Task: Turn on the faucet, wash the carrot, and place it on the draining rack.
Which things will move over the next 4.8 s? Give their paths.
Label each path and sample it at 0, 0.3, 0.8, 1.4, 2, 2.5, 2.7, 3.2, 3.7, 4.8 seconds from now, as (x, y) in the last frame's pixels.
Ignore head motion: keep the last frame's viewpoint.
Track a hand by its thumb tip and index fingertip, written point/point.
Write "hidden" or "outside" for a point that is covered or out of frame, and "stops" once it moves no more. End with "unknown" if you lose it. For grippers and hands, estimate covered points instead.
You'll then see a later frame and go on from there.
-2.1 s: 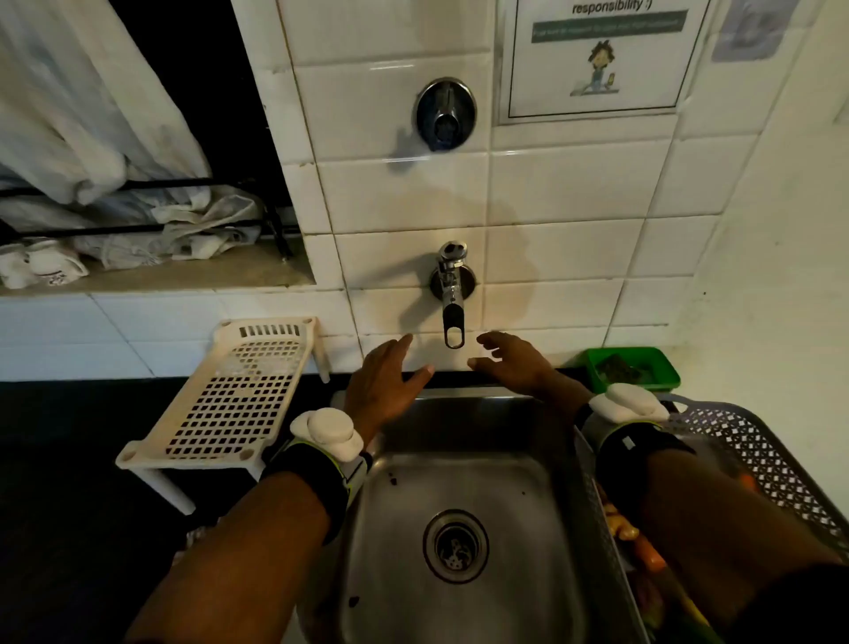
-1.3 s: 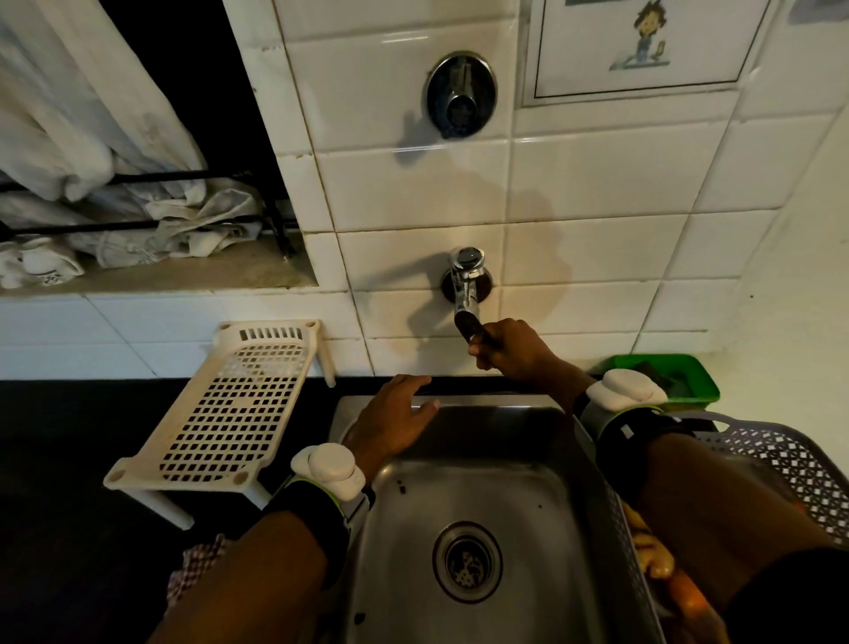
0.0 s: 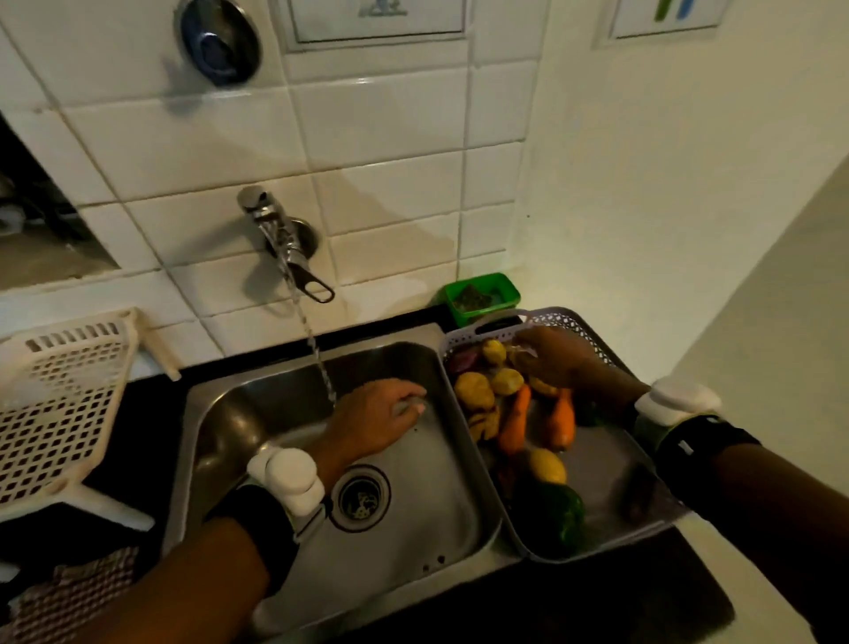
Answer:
long thick carrot: (561, 420) (563, 412) (556, 405) (329, 347) (297, 337) (302, 349) (294, 347) (299, 359) (296, 351) (314, 318)
left hand: (424, 403)/(429, 388) (492, 396)/(498, 381) (458, 388)/(463, 377) (314, 369)/(329, 379) unknown
right hand: (515, 356)/(513, 351) (575, 423)/(545, 403) (572, 420)/(540, 400) (317, 323)/(325, 296) (291, 288)/(287, 301) (288, 292)/(284, 303) (291, 281)/(277, 312) (284, 295)/(281, 311) (297, 281)/(301, 291) (322, 268)/(333, 281)

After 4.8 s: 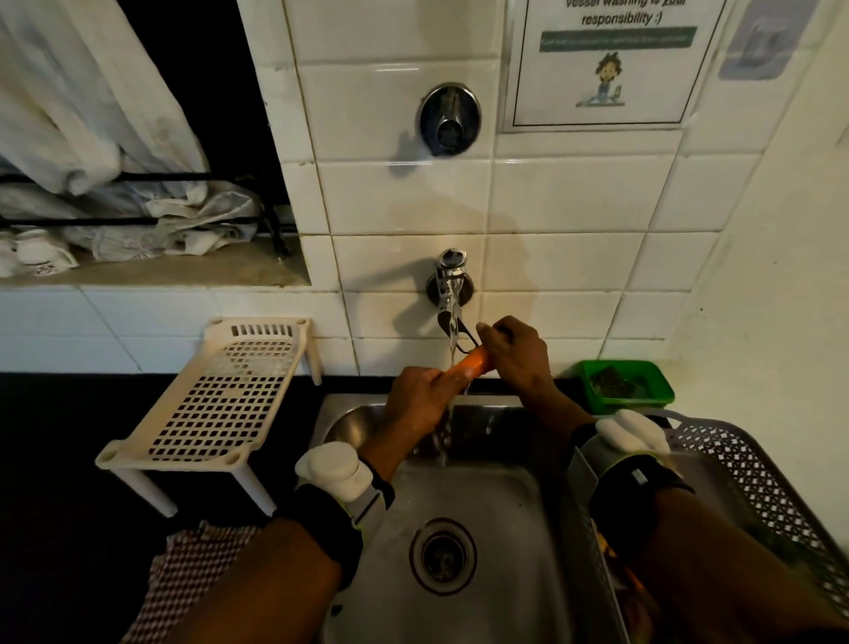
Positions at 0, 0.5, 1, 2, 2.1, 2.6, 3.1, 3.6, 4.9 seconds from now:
long thick carrot: (466, 370) (473, 368) (451, 394) (439, 407) (442, 408) (441, 411) (440, 413) (449, 394) (444, 428)
left hand: (466, 366)/(458, 387) (461, 376)/(459, 374) (446, 378)/(455, 420) (418, 409)/(433, 450) (420, 411)/(436, 450) (437, 404)/(433, 446) (436, 408)/(433, 457) (451, 384)/(456, 369) (467, 399)/(492, 429)
right hand: (483, 324)/(487, 337) (499, 318)/(502, 331) (473, 327)/(469, 342) (449, 358)/(434, 362) (452, 355)/(442, 359) unknown

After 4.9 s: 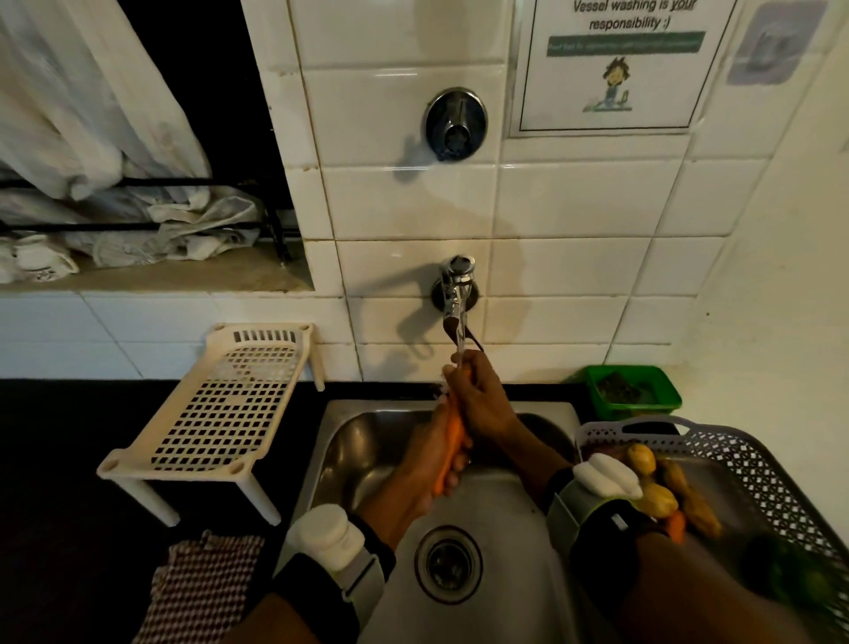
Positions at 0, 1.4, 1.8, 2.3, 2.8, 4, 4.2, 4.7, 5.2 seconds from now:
long thick carrot: (451, 436) (275, 380) stops
shorter carrot: (674, 527) (674, 527) (674, 527) (674, 527) (684, 581) (470, 407) (462, 403) (455, 400) (448, 416)
left hand: (475, 406)/(501, 436) (294, 339)/(282, 374) (351, 372)/(346, 364) (572, 491)/(570, 479) (579, 489)/(575, 478) (449, 380)/(454, 392) (442, 379)/(453, 396) (453, 402)/(453, 392) (428, 383)/(435, 406)
right hand: (443, 365)/(446, 362) (374, 416)/(370, 428) (397, 449)/(394, 454) (681, 552)/(650, 533) (692, 586)/(662, 561) (469, 397)/(458, 420) (466, 425)/(461, 401) (465, 382)/(466, 414) (456, 415)/(461, 399)

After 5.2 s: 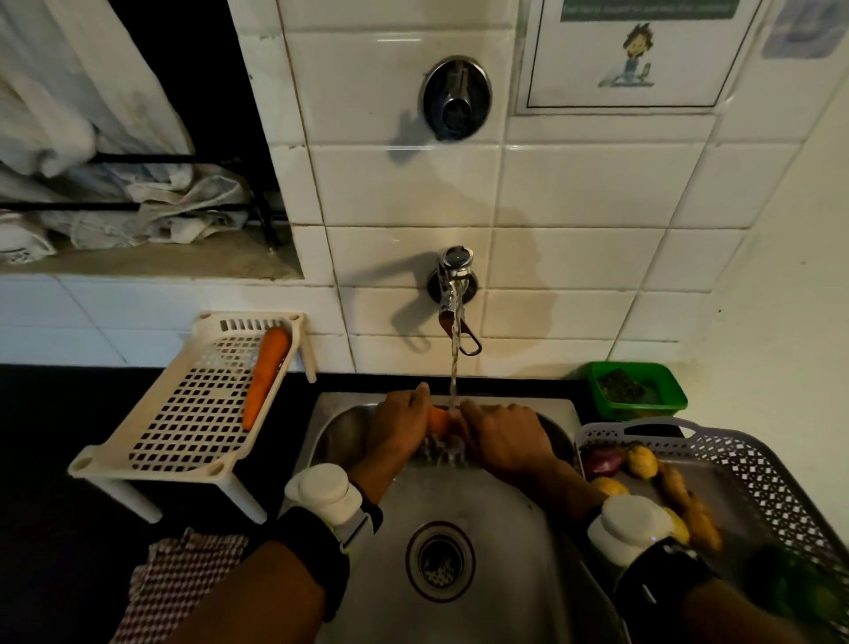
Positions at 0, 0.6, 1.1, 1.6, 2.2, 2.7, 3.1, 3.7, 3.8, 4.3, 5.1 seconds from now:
shorter carrot: (440, 420) (440, 406) (446, 417) (439, 422) (445, 420) (441, 422) (467, 404) (472, 411) (466, 414) (445, 439) (238, 369)
left hand: (421, 379)/(428, 404) (416, 367)/(426, 377) (433, 387)/(432, 401) (434, 410)/(445, 456) (436, 428)/(453, 465) (421, 428)/(442, 466) (446, 390)/(456, 404) (437, 380)/(464, 390) (434, 385)/(456, 399) (443, 415)/(456, 462) (260, 325)/(246, 368)
right hand: (450, 416)/(456, 397) (437, 410)/(433, 402) (449, 395)/(452, 413) (451, 372)/(444, 372) (455, 377)/(454, 360) (453, 366)/(440, 371) (503, 350)/(492, 381) (513, 411)/(489, 425) (515, 403)/(494, 419) (458, 371)/(451, 392) (346, 393)/(336, 414)

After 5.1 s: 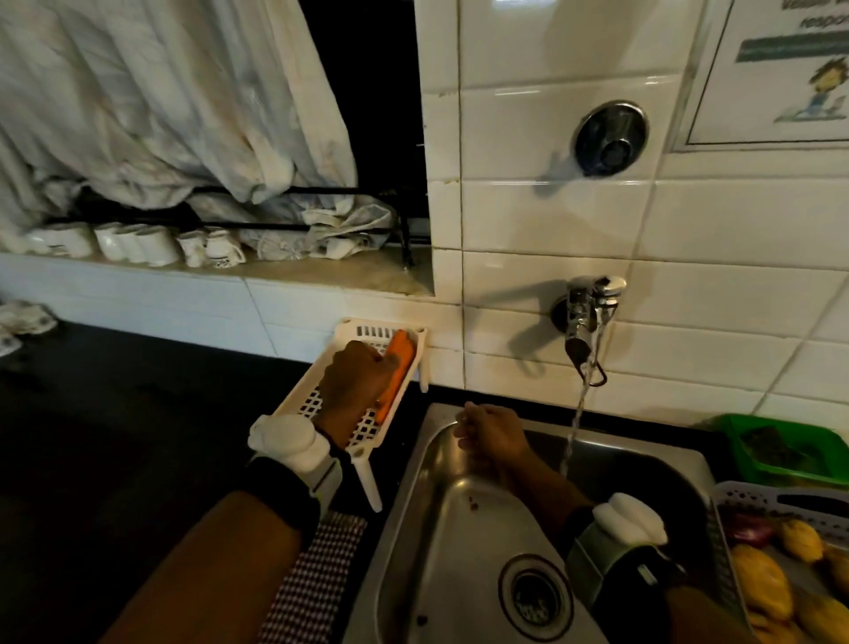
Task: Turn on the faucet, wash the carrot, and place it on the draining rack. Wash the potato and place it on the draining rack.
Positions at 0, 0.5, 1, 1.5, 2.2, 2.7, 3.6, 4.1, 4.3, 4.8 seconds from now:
small yellow potato: hidden hidden hidden outside (721, 520) (571, 425) hidden hidden hidden hidden
left hand: (404, 333)/(387, 370) (402, 345)/(389, 366) (543, 458)/(538, 473) (773, 614)/(746, 623) (604, 498)/(606, 514) (555, 404)/(569, 428) (560, 412)/(574, 433) (551, 406)/(561, 435) (558, 411)/(571, 444) (552, 406)/(563, 433)
right hand: (467, 405)/(456, 423) (472, 410)/(466, 423) (608, 489)/(606, 507) outside (705, 512)/(709, 489) (573, 419)/(572, 414) unknown

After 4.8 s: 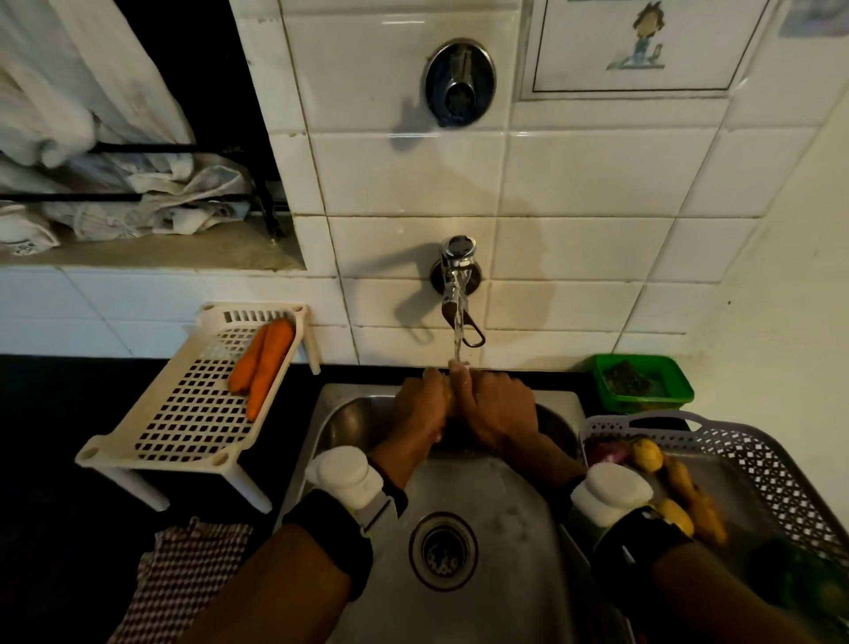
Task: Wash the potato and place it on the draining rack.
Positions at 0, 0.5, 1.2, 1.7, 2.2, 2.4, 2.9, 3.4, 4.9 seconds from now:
small yellow potato: hidden (454, 397) (461, 400) (458, 401) (455, 401) (454, 401) (460, 392) hidden (231, 430)
left hand: (434, 373)/(448, 398) (433, 369)/(431, 391) (439, 368)/(438, 392) (444, 385)/(461, 403) (438, 401)/(445, 419) (436, 379)/(451, 409) (436, 374)/(460, 400) (447, 391)/(461, 409) (227, 408)/(227, 400)
right hand: (448, 371)/(458, 383) (450, 381)/(453, 387) (459, 384)/(462, 385) (455, 393)/(466, 407) (441, 399)/(448, 404) (456, 390)/(469, 383) (473, 380)/(465, 410) (447, 404)/(448, 384) (395, 464)/(393, 467)

